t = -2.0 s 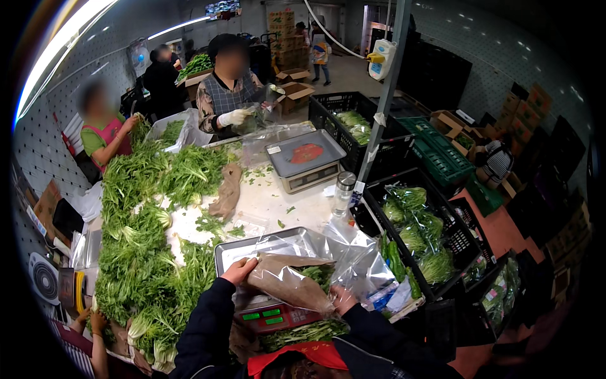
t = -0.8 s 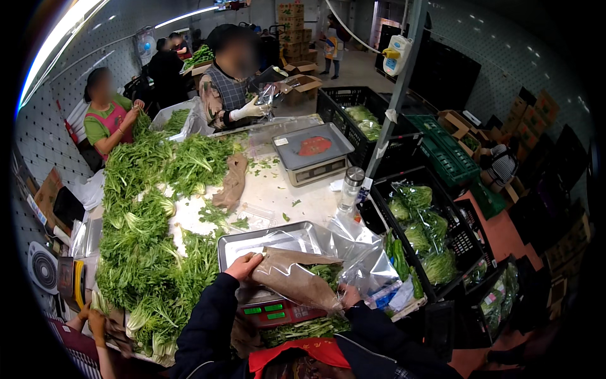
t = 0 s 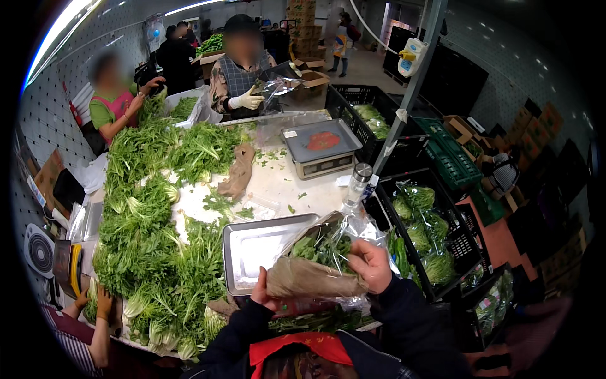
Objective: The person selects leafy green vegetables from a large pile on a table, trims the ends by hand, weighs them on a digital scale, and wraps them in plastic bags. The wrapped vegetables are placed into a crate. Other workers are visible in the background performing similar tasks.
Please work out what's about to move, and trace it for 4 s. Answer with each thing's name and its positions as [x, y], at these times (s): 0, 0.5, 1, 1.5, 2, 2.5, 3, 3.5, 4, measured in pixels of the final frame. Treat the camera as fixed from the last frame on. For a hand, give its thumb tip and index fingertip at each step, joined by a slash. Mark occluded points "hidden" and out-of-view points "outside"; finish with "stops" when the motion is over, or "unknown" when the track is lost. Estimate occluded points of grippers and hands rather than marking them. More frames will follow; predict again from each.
brown paper sleeve: [311, 275] [312, 301] [331, 283] [376, 249] [362, 250] stops
clear plastic bag: [320, 258] [315, 282] [314, 281] [293, 268] [257, 274] [283, 271] [286, 286] [278, 284] [278, 286]
bunch of leafy greens: [320, 254] [311, 286] [300, 294] [278, 273] [247, 280] [278, 284] [283, 299] stops
left hand: [261, 266]/[288, 267] [265, 291]/[295, 287] [264, 303]/[286, 291] [238, 292]/[237, 272] [214, 299]/[214, 285] [261, 320]/[261, 303] [264, 321]/[257, 313] [223, 240]/[226, 244] [240, 277]/[240, 272]
right hand: [349, 257]/[354, 263] [341, 271]/[345, 276] [374, 249]/[374, 253] [430, 226]/[428, 228] [414, 256]/[414, 251] [305, 274]/[310, 252] [301, 282]/[298, 276] [303, 281]/[296, 270] [315, 253]/[313, 254]

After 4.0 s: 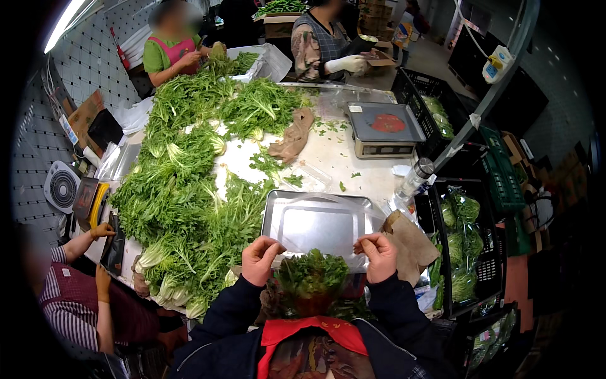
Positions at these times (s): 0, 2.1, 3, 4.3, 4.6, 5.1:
clear plastic bag: [315, 267] [316, 272] [314, 273] [310, 288] stops
left hand: [278, 249]/[278, 244] [271, 251]/[266, 231] [277, 260]/[276, 258] [262, 263]/[265, 263] [262, 269]/[268, 271] [280, 286]/[274, 284]
right hand: [363, 242]/[360, 242] [392, 333]/[394, 329] [351, 261]/[351, 257] [365, 266]/[360, 263] [371, 275]/[363, 276] [371, 275]/[363, 277]

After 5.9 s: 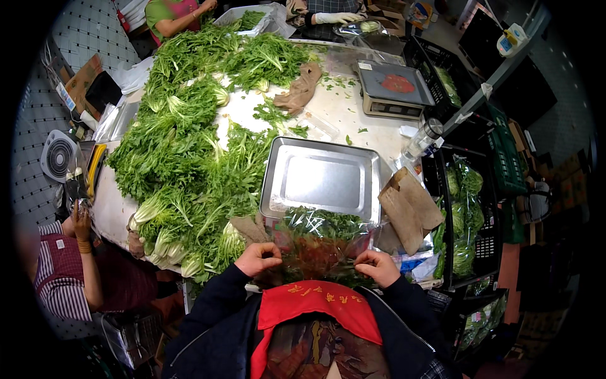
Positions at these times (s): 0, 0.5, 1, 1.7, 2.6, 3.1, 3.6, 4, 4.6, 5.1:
clear plastic bag: [317, 241] [319, 239] [318, 238] [342, 217] [314, 197] [355, 215] [447, 238] [487, 248] [463, 253] [460, 252]
bunch of leafy greens: [317, 243] [319, 241] [318, 240] [340, 215] [312, 197] [352, 217] [445, 238] [485, 249] [462, 253] [458, 253]
left hand: [279, 260]/[278, 260] [287, 244]/[281, 237] [286, 241]/[286, 239] [292, 207]/[293, 196] [285, 214]/[306, 204] [319, 210]/[339, 212] [373, 220]/[386, 238] [354, 236]/[364, 249] [344, 238]/[352, 249] [339, 243]/[352, 250]
right hand: [357, 266]/[356, 265] [347, 251]/[352, 243] [336, 243]/[339, 240] [362, 214]/[371, 214] [300, 271]/[296, 227] [374, 236]/[373, 216] [425, 259]/[437, 241] [494, 248]/[497, 239] [465, 250]/[479, 242] [459, 258]/[475, 250]

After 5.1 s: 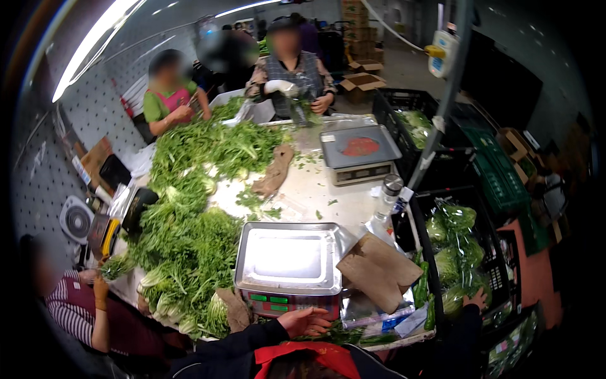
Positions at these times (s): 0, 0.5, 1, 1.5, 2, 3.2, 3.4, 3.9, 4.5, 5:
clear plastic bag: [464, 294] [445, 309] hidden hidden hidden hidden hidden hidden hidden hidden
bunch of leafy greens: [462, 296] [445, 311] hidden hidden hidden hidden hidden hidden hidden hidden
head of leafy greens with pale stalks: hidden hidden hidden hidden hidden [209, 240] [202, 247] [193, 261] [222, 290] [213, 295]
left hand: [310, 309]/[327, 314] [283, 311]/[301, 312] [237, 315]/[246, 314] [218, 300]/[225, 301] [217, 282]/[222, 282] [209, 254]/[186, 236] [210, 262]/[188, 243] [197, 279]/[205, 275] [224, 312]/[223, 297] [219, 307]/[201, 279]
right hand: [465, 299]/[482, 286] [365, 275]/[363, 267] [249, 312]/[247, 306] [157, 339]/[149, 342] [127, 317]/[116, 309] [210, 237]/[209, 203] [202, 253]/[199, 224] [207, 295]/[191, 288] [219, 286]/[223, 275] [223, 321]/[217, 304]

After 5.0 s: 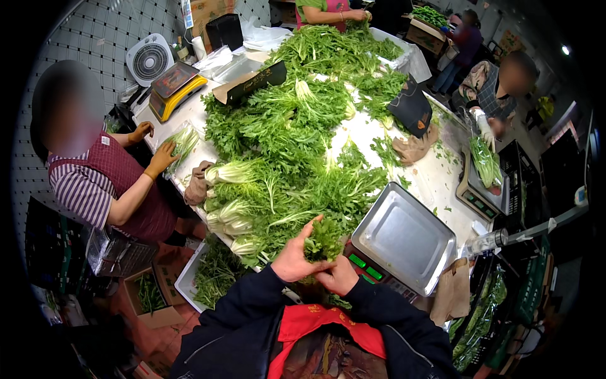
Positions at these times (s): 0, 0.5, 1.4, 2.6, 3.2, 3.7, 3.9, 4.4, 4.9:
head of leafy greens with pale stalks: [324, 242] [320, 259] [309, 262] [301, 229] [303, 212] [299, 212] [285, 214] [293, 213] [300, 219]
left hand: [330, 262]/[322, 218] [325, 270]/[325, 262] [311, 272]/[311, 263] [260, 198]/[275, 197] [313, 235]/[325, 233] [300, 231]/[311, 226] [293, 232]/[304, 227] [316, 249]/[313, 239] [307, 236]/[319, 234]
right hand: [313, 273]/[315, 250] [312, 249]/[323, 243] [299, 249]/[312, 252] [333, 254]/[330, 246] [328, 251]/[327, 242] [329, 248]/[334, 246] [344, 240]/[349, 239] [312, 258]/[324, 230] [330, 252]/[319, 239]

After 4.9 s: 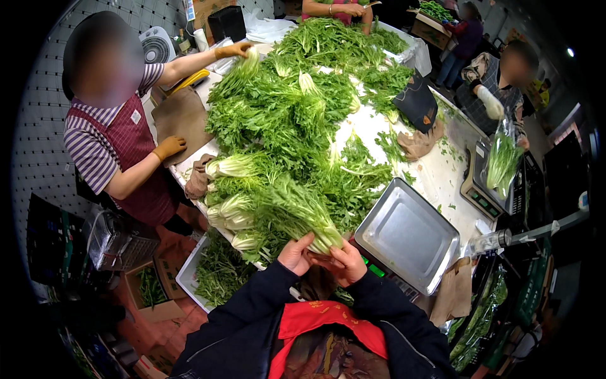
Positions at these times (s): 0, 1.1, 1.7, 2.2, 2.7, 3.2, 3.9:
head of leafy greens with pale stalks: [303, 214] [256, 208] [271, 214] [284, 216] [313, 211] [287, 215] [293, 215]
brown cloth rag: [319, 282] [319, 282] [320, 265] [319, 277] [320, 296] [324, 276] [314, 283]
left hand: [310, 232]/[322, 229] [270, 225]/[281, 210] [282, 233]/[292, 226] [288, 232]/[307, 224] [296, 249]/[319, 234] [290, 240]/[309, 225] [288, 233]/[312, 217]
right hand: [333, 248]/[322, 235] [389, 197]/[385, 201] [340, 256]/[339, 249] [336, 269]/[334, 254] [334, 262]/[337, 236] [342, 269]/[340, 260] [329, 263]/[328, 256]

